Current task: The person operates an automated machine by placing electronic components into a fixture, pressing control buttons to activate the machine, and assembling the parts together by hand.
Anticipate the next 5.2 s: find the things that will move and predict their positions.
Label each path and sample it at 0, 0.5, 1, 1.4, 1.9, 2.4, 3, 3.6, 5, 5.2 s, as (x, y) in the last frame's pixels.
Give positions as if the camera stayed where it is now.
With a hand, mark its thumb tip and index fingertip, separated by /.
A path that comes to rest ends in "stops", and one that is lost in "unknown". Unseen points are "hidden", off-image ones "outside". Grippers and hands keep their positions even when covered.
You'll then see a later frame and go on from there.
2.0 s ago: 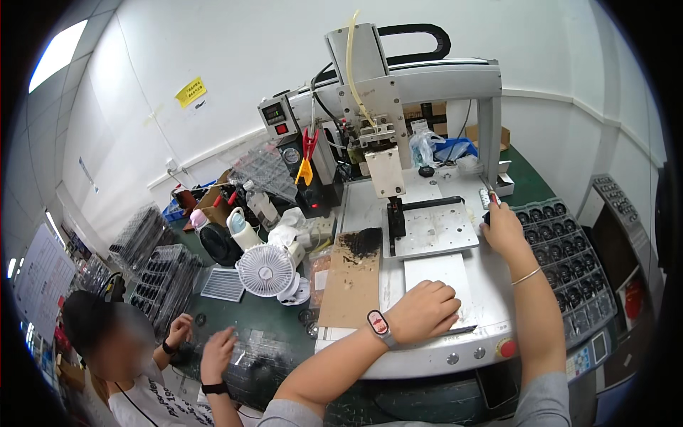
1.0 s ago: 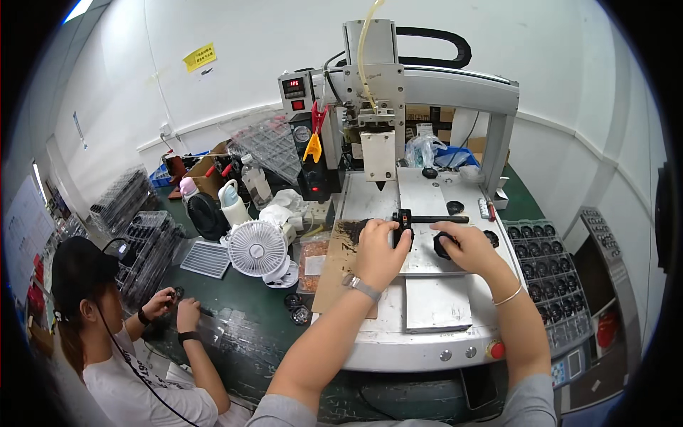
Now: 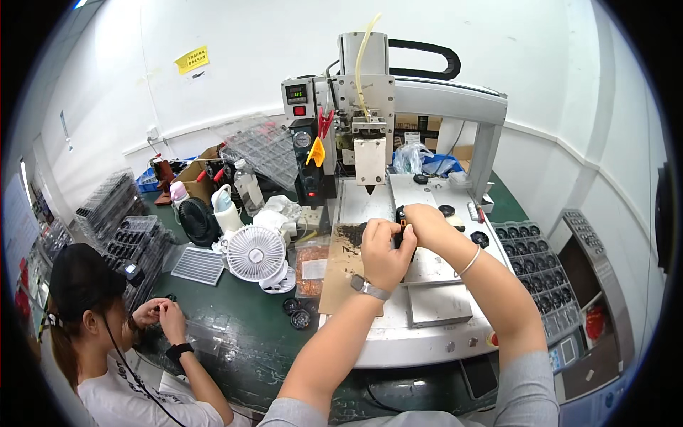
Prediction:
black round plastic component: (399, 226) (384, 216) (271, 344) (267, 368) (264, 365) (264, 365) (264, 365) hidden hidden hidden
black round plastic component: hidden hidden (412, 222) (412, 222) (412, 222) (412, 222) (412, 222) (412, 222) (402, 235) (406, 239)
black round plastic component: (479, 239) (479, 239) (479, 239) (479, 239) (476, 233) (474, 235) (477, 234) (468, 223) hidden hidden
left hand: (408, 227)/(399, 232) (389, 218)/(381, 224) (272, 345)/(267, 348) (283, 362)/(273, 356) (463, 316)/(463, 300) (443, 298)/(441, 281) (443, 298)/(441, 283) (419, 249)/(410, 240) (411, 232)/(399, 243) (414, 236)/(401, 248)
right hand: (407, 233)/(410, 228) (382, 228)/(387, 208) (515, 336)/(521, 323) (479, 250)/(483, 249) (468, 239)/(478, 232) (467, 244)/(476, 236) (469, 238)/(480, 230) (467, 219)/(470, 209) (404, 238)/(406, 221) (401, 238)/(406, 223)

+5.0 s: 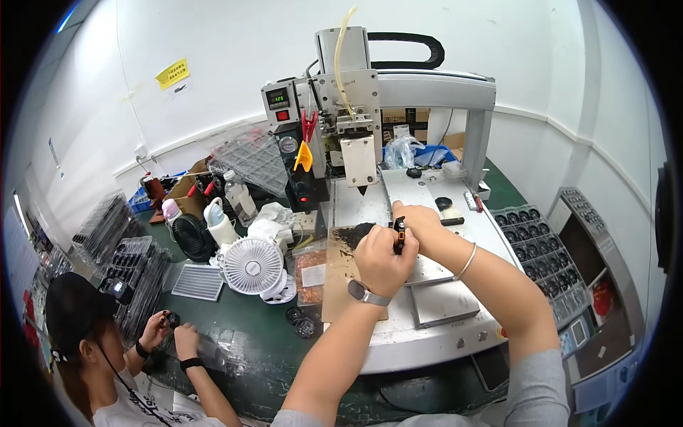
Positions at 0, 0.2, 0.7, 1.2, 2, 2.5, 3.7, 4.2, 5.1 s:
black round plastic component: (399, 235) (403, 239) (398, 239) (411, 328) (414, 363) (407, 372) (380, 394) hidden hidden
black round plastic component: hidden hidden hidden (368, 230) (367, 233) (366, 233) (407, 241) stops
left hand: (408, 230)/(397, 243) (412, 234)/(400, 248) (406, 235)/(396, 247) (415, 313)/(399, 332) (414, 344)/(395, 367) (408, 360)/(380, 377) (379, 392)/(359, 395) (294, 357)/(277, 354) (457, 323)/(460, 315)
right hand: (402, 235)/(403, 218) (399, 236)/(402, 219) (374, 227)/(380, 215) (362, 233)/(383, 215) (366, 238)/(380, 223) (368, 239)/(382, 225) (370, 217)/(382, 205) (506, 378)/(512, 368) (552, 347)/(558, 352)

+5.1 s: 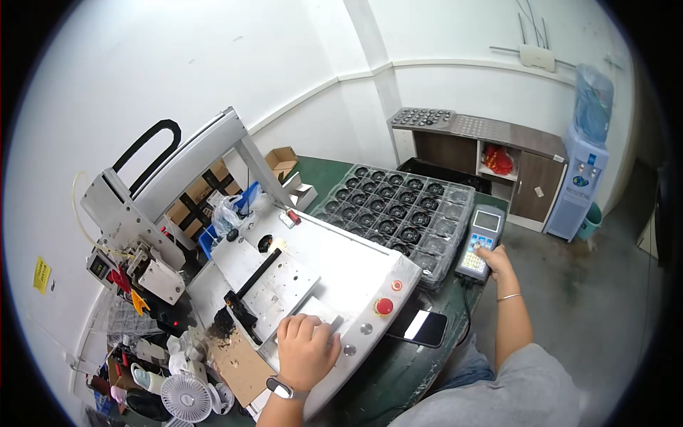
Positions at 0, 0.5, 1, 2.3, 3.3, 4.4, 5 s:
cardboard sheet with black glue residue: (239, 362) (239, 362) (239, 362) (253, 355) (245, 344) (240, 333) (232, 329)
left hand: (335, 337)/(328, 331) (339, 340)/(333, 334) (319, 330)/(313, 326) (231, 325)/(214, 302) (254, 329)/(210, 329) (245, 316)/(218, 325) (233, 311)/(216, 326)
right hand: (475, 250)/(488, 245) (476, 250)/(489, 244) (477, 249)/(490, 243) (375, 355)/(365, 335) (375, 355)/(365, 337) unknown

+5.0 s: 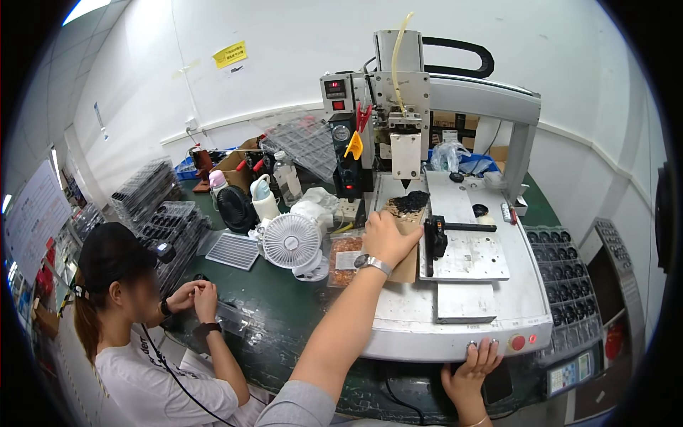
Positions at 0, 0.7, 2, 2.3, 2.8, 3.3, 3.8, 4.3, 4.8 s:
cardboard sheet with black glue residue: (401, 239) (400, 229) (395, 226) (394, 226) (382, 235) (404, 256) (405, 261) (405, 262) (411, 267)
bunch of black round components: hidden hidden hidden hidden hidden (558, 321) (545, 313) (551, 314) (568, 313)
left hand: (419, 230)/(390, 223) (413, 217)/(387, 223) (409, 212)/(384, 221) (407, 212)/(383, 221) (407, 231)/(377, 217) (406, 241)/(387, 222) (405, 236)/(390, 218) (402, 234)/(390, 216) (419, 236)/(413, 218)
right hand: (452, 365)/(473, 347) (452, 365)/(473, 347) (450, 366)/(472, 347) (452, 368)/(473, 348) (523, 361)/(535, 338) (562, 333)/(567, 323) (538, 322)/(541, 309) (550, 315)/(552, 304) (563, 311)/(567, 306)

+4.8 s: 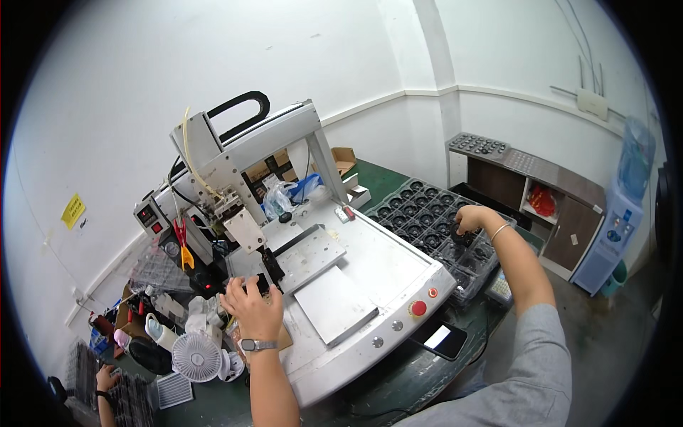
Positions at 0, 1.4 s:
bunch of black round components: (463, 235) (475, 224)
left hand: (269, 290)/(253, 281) (308, 293)/(298, 282)
right hand: (457, 238)/(458, 231) (472, 227)/(476, 222)

